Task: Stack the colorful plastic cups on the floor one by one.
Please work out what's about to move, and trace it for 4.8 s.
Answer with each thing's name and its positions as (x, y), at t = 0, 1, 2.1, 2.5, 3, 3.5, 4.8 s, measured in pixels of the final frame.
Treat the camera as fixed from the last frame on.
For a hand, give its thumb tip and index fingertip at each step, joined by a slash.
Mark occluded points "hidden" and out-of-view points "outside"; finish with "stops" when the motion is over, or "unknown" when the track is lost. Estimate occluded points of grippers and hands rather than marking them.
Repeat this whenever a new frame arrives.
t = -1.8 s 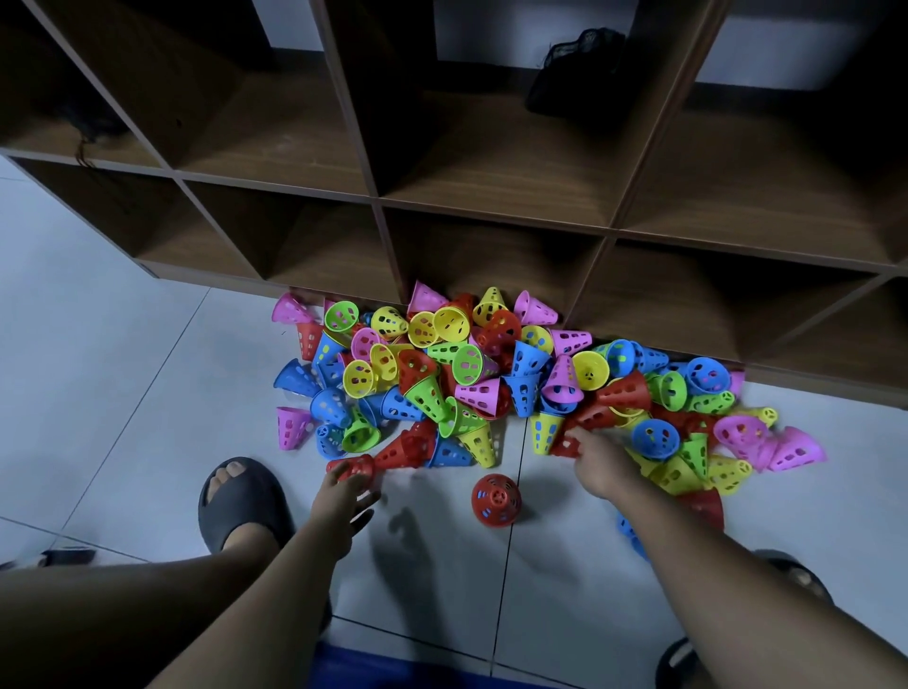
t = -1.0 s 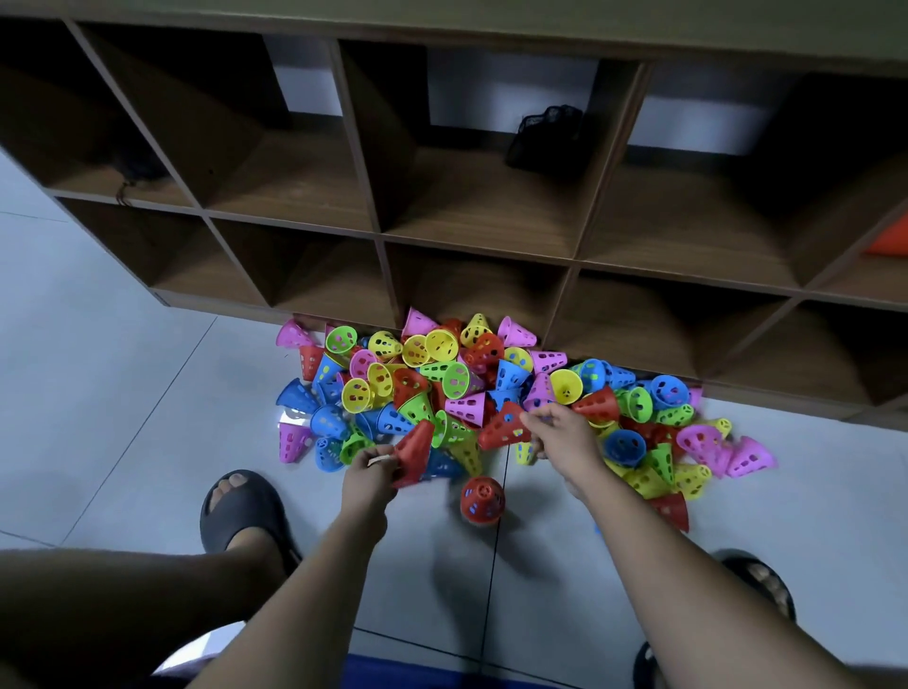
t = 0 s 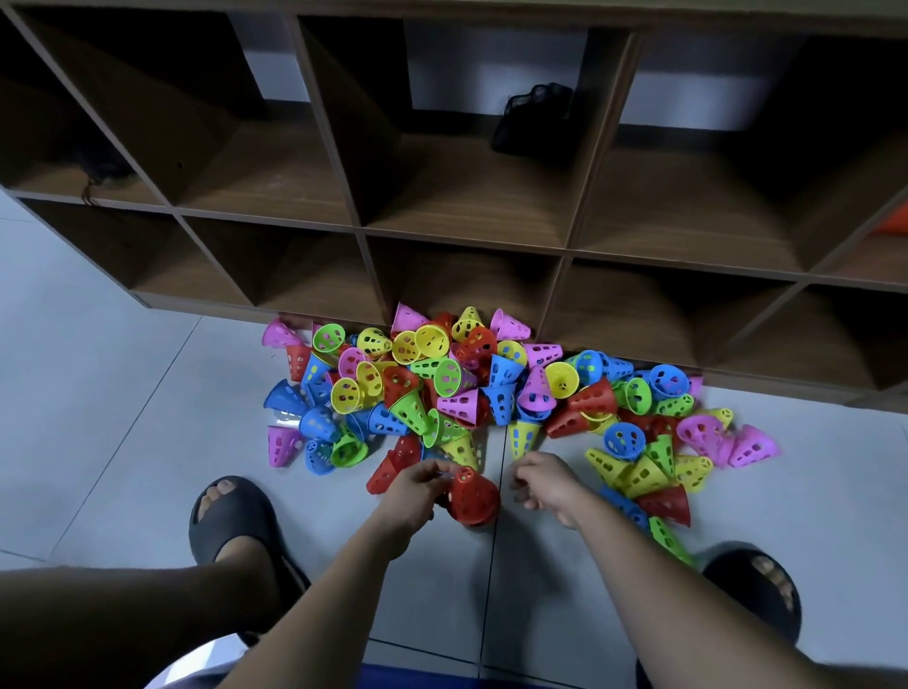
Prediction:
yellow cup with blue cup nested inside: (524, 436) (518, 474) (525, 438) (530, 459) (529, 457) hidden hidden
red plastic cup: (384, 473) (377, 469) (415, 432) (497, 442) (518, 436) (522, 418) (527, 452)
pink plastic cup: (460, 406) (460, 406) (460, 406) (460, 406) (460, 406) (461, 409) (497, 458)
left hand: (441, 480)/(459, 480) (394, 513)/(394, 492) (408, 435)/(402, 444) (465, 437)/(467, 459) (483, 419)/(491, 439) (470, 415)/(458, 406) (487, 424)/(488, 424)
right hand: (521, 478)/(512, 478) (538, 465)/(531, 456) (550, 432)/(545, 439) (545, 456)/(543, 465) (540, 447)/(531, 445) (537, 434)/(531, 431) (533, 458)/(524, 458)

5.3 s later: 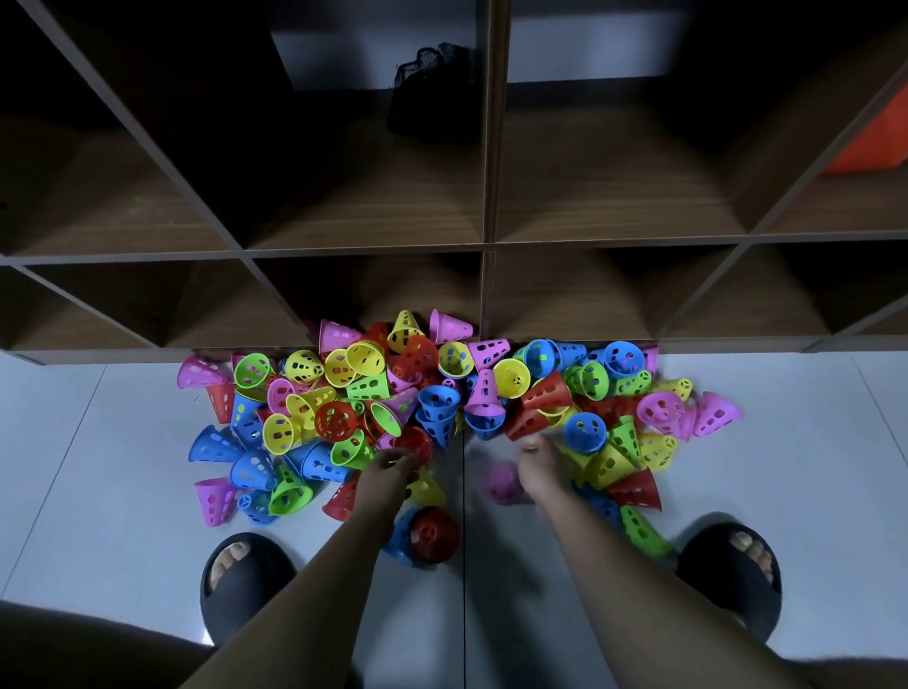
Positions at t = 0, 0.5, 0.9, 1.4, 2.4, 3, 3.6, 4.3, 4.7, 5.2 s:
pink plastic cup: (484, 393) (484, 393) (482, 397) (497, 434) (505, 488) hidden hidden hidden hidden hidden
pink plastic cup: (402, 405) (395, 403) (388, 400) (408, 418) (453, 472) (504, 463) (508, 471) (507, 491) stops
blue plastic cup: (438, 402) (438, 402) (438, 402) (438, 402) (438, 402) (438, 402) (436, 399) (468, 392) (524, 440) (505, 469)
left hand: (413, 457)/(415, 454) (397, 416)/(401, 413) (391, 400)/(386, 401) (387, 431)/(383, 421) (427, 477)/(426, 465) (479, 462)/(483, 455) (441, 418)/(429, 386) (472, 418)/(461, 412) (503, 435)/(505, 454) (480, 463)/(476, 463)
right hand: (524, 449)/(515, 446) (496, 412)/(490, 397) (493, 407)/(498, 403) (514, 463)/(516, 452) (526, 467)/(519, 475) (491, 473)/(499, 460) (507, 478)/(517, 461) (590, 535)/(593, 531) (628, 557)/(659, 551) (660, 537)/(651, 533)

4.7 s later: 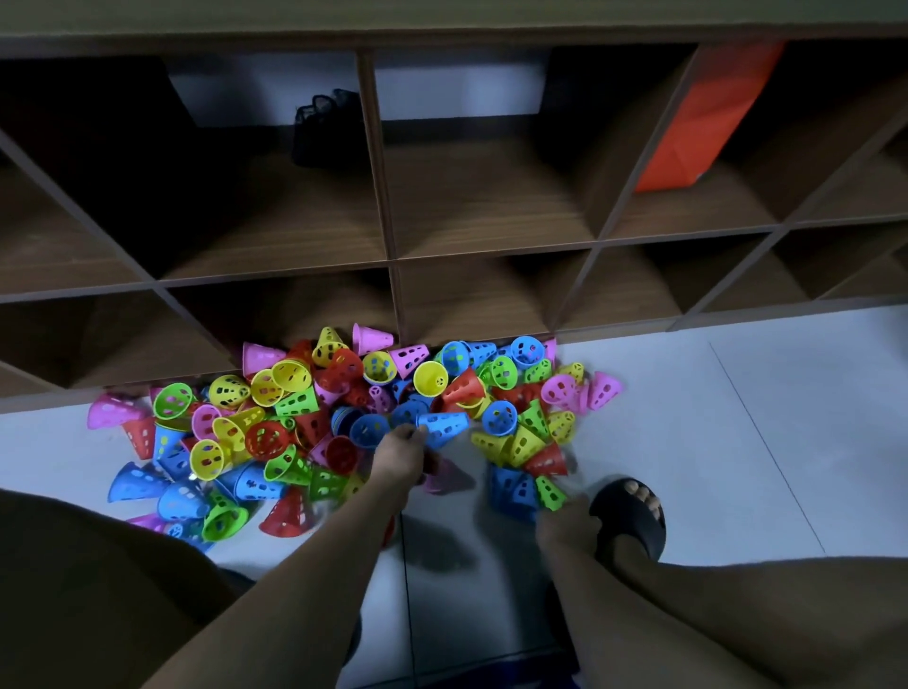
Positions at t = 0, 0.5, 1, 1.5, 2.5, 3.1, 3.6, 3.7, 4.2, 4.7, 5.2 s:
blue plastic cup: (443, 428) (432, 459) (430, 467) (430, 467) hidden hidden hidden hidden hidden hidden hidden
green plastic cup: (550, 493) (542, 486) (466, 439) (446, 458) (435, 472) (435, 472) hidden hidden hidden hidden hidden
blue plastic cup: (369, 430) (369, 430) (369, 430) (370, 433) (425, 438) (452, 444) (435, 466) (435, 466) hidden hidden hidden
blue plastic cup: (524, 493) (524, 493) (524, 493) (524, 493) (524, 493) (523, 481) (484, 431) (467, 436) (435, 470) stops
blue plastic cup: (407, 418) (407, 418) (407, 418) (407, 418) (407, 418) (407, 418) (407, 418) (407, 418) (407, 418) (420, 427) (455, 436)
red plastic cup: (546, 460) (546, 460) (546, 460) (546, 460) (546, 460) (546, 460) (546, 460) (546, 460) (546, 460) (570, 453) (556, 480)
left hand: (425, 426)/(428, 443) (409, 456)/(406, 458) (390, 436)/(395, 441) (372, 465)/(374, 459) (405, 434)/(409, 432) (430, 451)/(433, 447) (421, 461)/(418, 458) (417, 459)/(418, 454) (415, 429)/(411, 427) (411, 430)/(414, 422) (430, 425)/(434, 428)
right hand: (542, 516)/(566, 507) (564, 494)/(558, 493) (480, 458)/(476, 453) (466, 480)/(460, 468) (512, 507)/(510, 501) (524, 492)/(521, 477) (496, 459)/(494, 455) (481, 460)/(475, 454) (483, 487)/(479, 491) (574, 466)/(568, 459) (562, 467)/(564, 468)

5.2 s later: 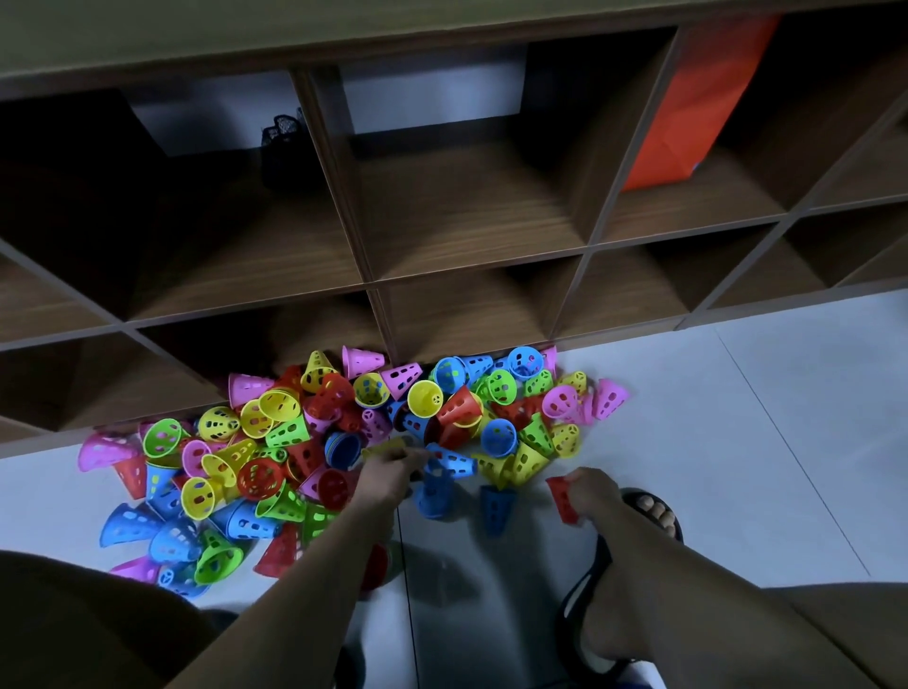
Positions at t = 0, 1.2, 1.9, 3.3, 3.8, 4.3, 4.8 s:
blue plastic cup: (450, 462) (435, 511) (437, 489) (418, 438) (421, 452) (413, 471) hidden
red plastic cup: (563, 499) (447, 487) (459, 474) stops
blue plastic cup: (498, 438) (498, 438) (496, 438) (479, 453) (467, 431) (428, 444) (422, 456)
left hand: (422, 452)/(427, 455) (420, 487)/(424, 497) (441, 500)/(441, 484) (445, 465)/(396, 411) (437, 485)/(404, 449) (422, 489)/(399, 448) (424, 490)/(416, 447)
right hand: (568, 485)/(571, 485) (471, 497)/(470, 506) (495, 465)/(497, 436) (492, 457)/(496, 460) (487, 443)/(479, 453) (451, 462)/(439, 468) (448, 461)/(439, 462)

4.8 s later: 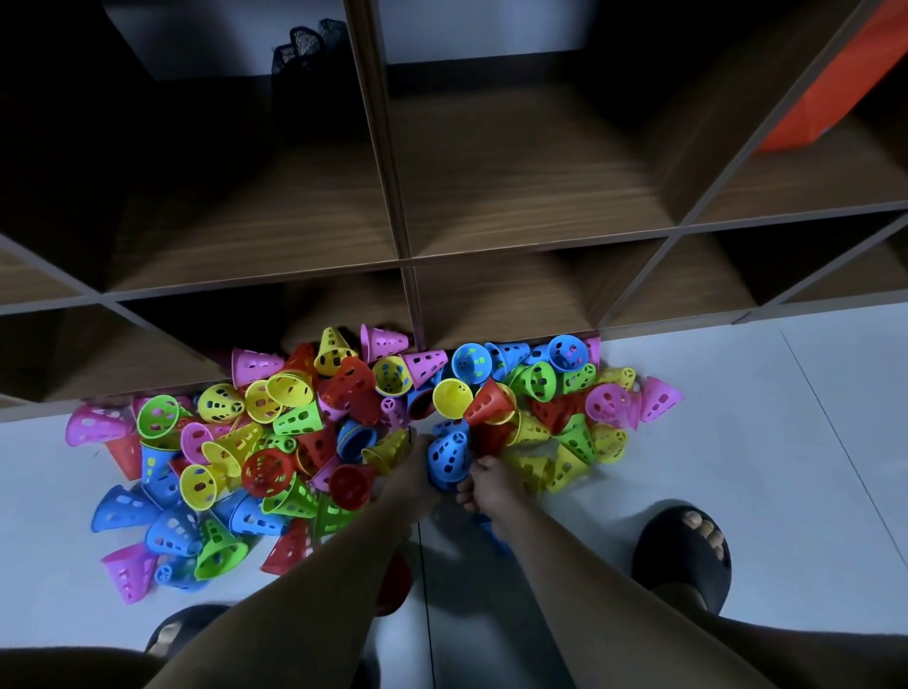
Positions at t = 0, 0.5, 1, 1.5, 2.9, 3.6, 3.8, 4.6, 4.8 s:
red plastic cup: (493, 483) (493, 483) (493, 483) (493, 483) (493, 483) (503, 549) (502, 543) (491, 499) (477, 488)
blue plastic cup: (448, 455) (441, 480) (441, 480) (441, 480) hidden hidden hidden hidden hidden
blue plastic cup: (494, 536) (494, 536) (494, 536) (496, 543) (446, 467) hidden hidden hidden hidden
blue plastic cup: (356, 442) (350, 437) (343, 433) (357, 453) (434, 486) hidden hidden hidden hidden
yellow plastic cup: (386, 452) (386, 452) (386, 452) (386, 452) (386, 452) (403, 449) (406, 440) (439, 475) (436, 473)
left hand: (449, 493)/(441, 443) (372, 432)/(372, 424) (358, 443)/(361, 442) (352, 430)/(343, 442) (421, 492)/(423, 481) (407, 451)/(406, 444) (400, 456)/(402, 446) (411, 474)/(418, 466) (410, 481)/(417, 472)
right hand: (478, 463)/(467, 463) (483, 486)/(472, 482) (497, 494)/(487, 492) (498, 556)/(506, 513) (473, 469)/(463, 467) (495, 531)/(513, 516) (499, 562)/(505, 522) (498, 504)/(501, 507) (495, 489)/(497, 488)

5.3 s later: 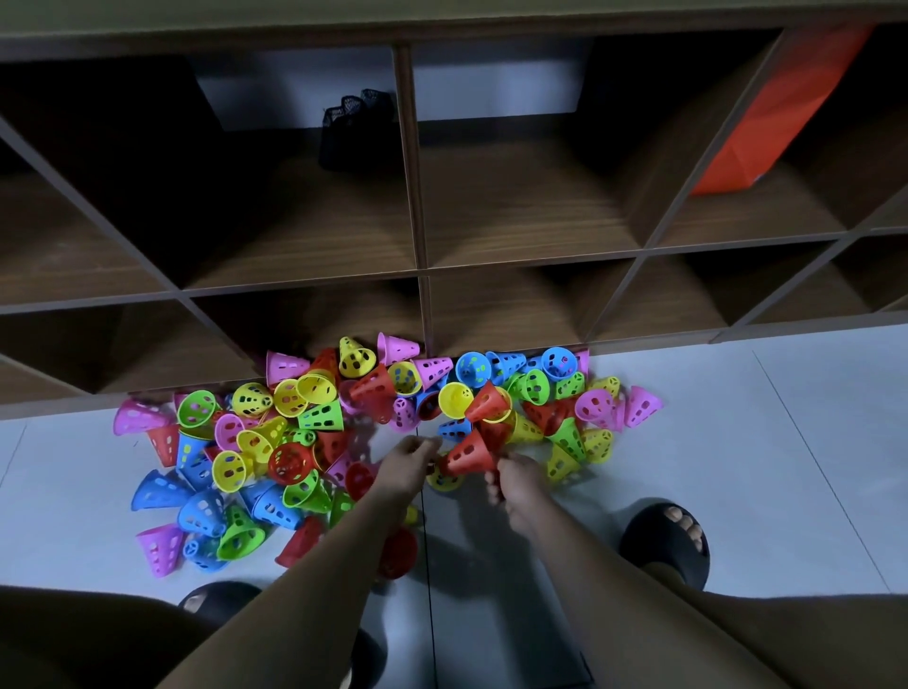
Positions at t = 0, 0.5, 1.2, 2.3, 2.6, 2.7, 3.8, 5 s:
red plastic cup: (470, 453) (448, 428) (470, 439) hidden hidden hidden hidden hidden
yellow plastic cup: hidden hidden (507, 473) (446, 476) stops
yellow plastic cup: (560, 465) (560, 465) (560, 465) (560, 465) (556, 468) (548, 475) (526, 458) (482, 422)
blue plastic cup: (454, 429) (454, 429) (454, 429) (454, 429) (464, 429) (466, 431) (506, 449) (441, 465)
left hand: (440, 440)/(438, 450) (451, 435)/(435, 427) (461, 447)/(445, 448) (443, 437)/(451, 420) (459, 440)/(461, 425) (462, 445)/(464, 429) (496, 447)/(488, 421) (442, 468)/(431, 438)
right hand: (503, 470)/(490, 465) (498, 464)/(493, 459) (523, 474)/(516, 471) (519, 462)/(514, 453) (563, 480)/(568, 456) (563, 478)/(562, 461) (532, 466)/(530, 461) (495, 428)/(498, 424)

